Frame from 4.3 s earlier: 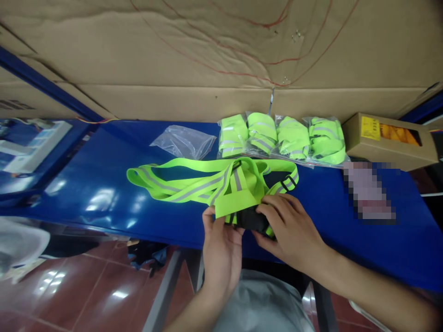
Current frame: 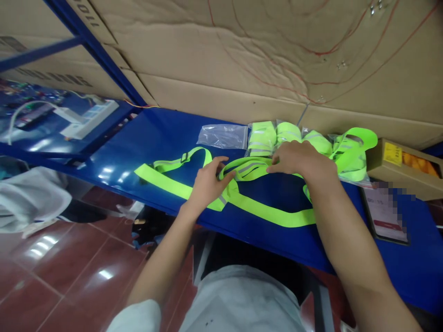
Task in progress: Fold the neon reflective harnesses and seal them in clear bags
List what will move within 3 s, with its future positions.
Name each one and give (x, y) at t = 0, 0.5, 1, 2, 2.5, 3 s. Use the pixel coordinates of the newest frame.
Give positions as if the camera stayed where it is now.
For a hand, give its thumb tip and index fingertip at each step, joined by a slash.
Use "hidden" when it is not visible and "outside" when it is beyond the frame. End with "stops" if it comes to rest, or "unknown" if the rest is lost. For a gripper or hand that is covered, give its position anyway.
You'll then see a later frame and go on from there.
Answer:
neon green reflective harness: (235, 180) (249, 165) (274, 145) (283, 142) (288, 159) (288, 148)
left hand: (235, 174)/(230, 161) (228, 144)/(220, 144) (252, 90)/(238, 88) (240, 132)/(241, 94) (293, 116)/(283, 140) (312, 64)/(313, 70)

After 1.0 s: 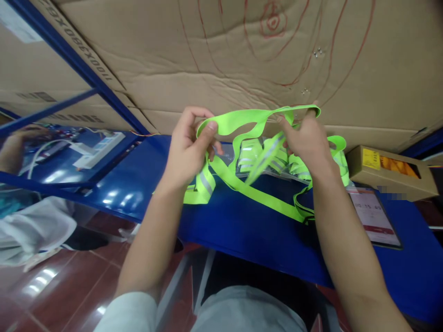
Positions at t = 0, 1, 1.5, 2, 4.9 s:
neon green reflective harness: (253, 161) (256, 160) (262, 174) (256, 165) (227, 158)
left hand: (221, 124)/(213, 122) (210, 158)/(212, 128) (256, 141)/(256, 158) (261, 104)/(267, 105) outside
right hand: (281, 119)/(296, 109) (280, 118)/(302, 87) (263, 129)/(257, 109) (259, 121)/(258, 149) (319, 141)/(306, 140)

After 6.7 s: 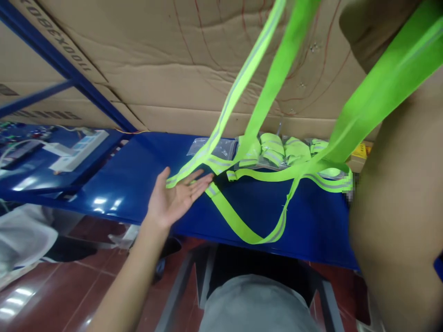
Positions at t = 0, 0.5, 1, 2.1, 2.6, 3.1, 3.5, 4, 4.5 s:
neon green reflective harness: (260, 125) (256, 126) (249, 131) hidden hidden (270, 140) (268, 133) (275, 139) (254, 135)
left hand: (174, 168)/(203, 171) (156, 252)/(182, 210) (290, 213)/(290, 192) (306, 252)/(296, 210) (181, 166)/(191, 151) unknown

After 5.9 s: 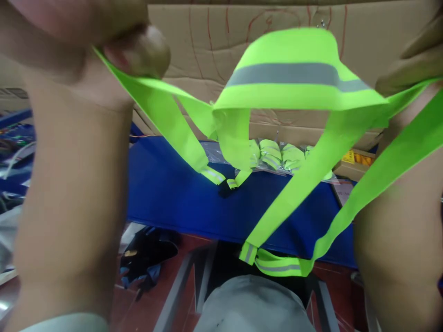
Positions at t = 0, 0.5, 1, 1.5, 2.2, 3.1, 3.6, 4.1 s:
neon green reflective harness: hidden hidden (280, 114) (260, 177) (258, 169) (262, 136) (266, 141) (273, 127)

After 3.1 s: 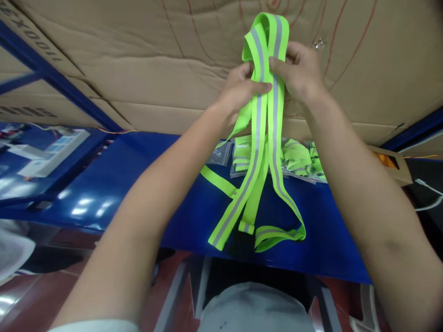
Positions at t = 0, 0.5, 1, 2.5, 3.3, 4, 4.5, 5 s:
neon green reflective harness: (262, 134) (268, 141) (278, 124) (263, 178) (258, 177) (258, 173) (263, 173) (268, 170)
left hand: (272, 88)/(270, 71) (264, 99)/(265, 81) (199, 52)/(219, 34) (252, 136)/(251, 141) (244, 143)/(241, 131) (256, 120)/(251, 95) (262, 127)/(249, 91) (245, 137)/(250, 146)
right hand: (260, 61)/(269, 55) (286, 86)/(288, 85) (351, 61)/(334, 68) (264, 145)/(271, 140) (260, 147)/(262, 138) (255, 124)/(264, 136) (251, 106)/(258, 121) (273, 92)/(265, 101)

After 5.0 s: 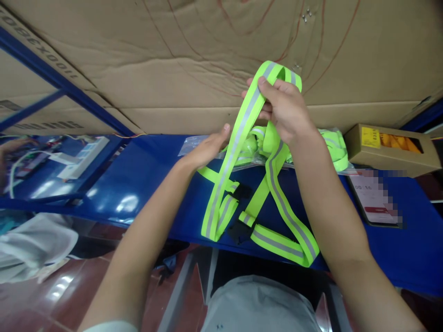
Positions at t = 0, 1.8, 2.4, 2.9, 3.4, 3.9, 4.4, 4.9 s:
neon green reflective harness: (260, 161) (264, 153) (274, 165) (269, 169) (261, 167) (258, 175) stops
left hand: (234, 129)/(243, 139) (160, 216)/(169, 213) (200, 193)/(197, 177) (183, 213)/(184, 207) (197, 223)/(202, 213) (251, 254)/(258, 233) (244, 247)/(252, 229) (244, 246)/(252, 229)
right hand: (257, 78)/(249, 89) (330, 66)/(321, 59) (310, 78)/(302, 74) (287, 91)/(278, 89) (261, 105)/(259, 113) (271, 125)/(268, 137) (295, 190)/(299, 184) (368, 213)/(370, 195)

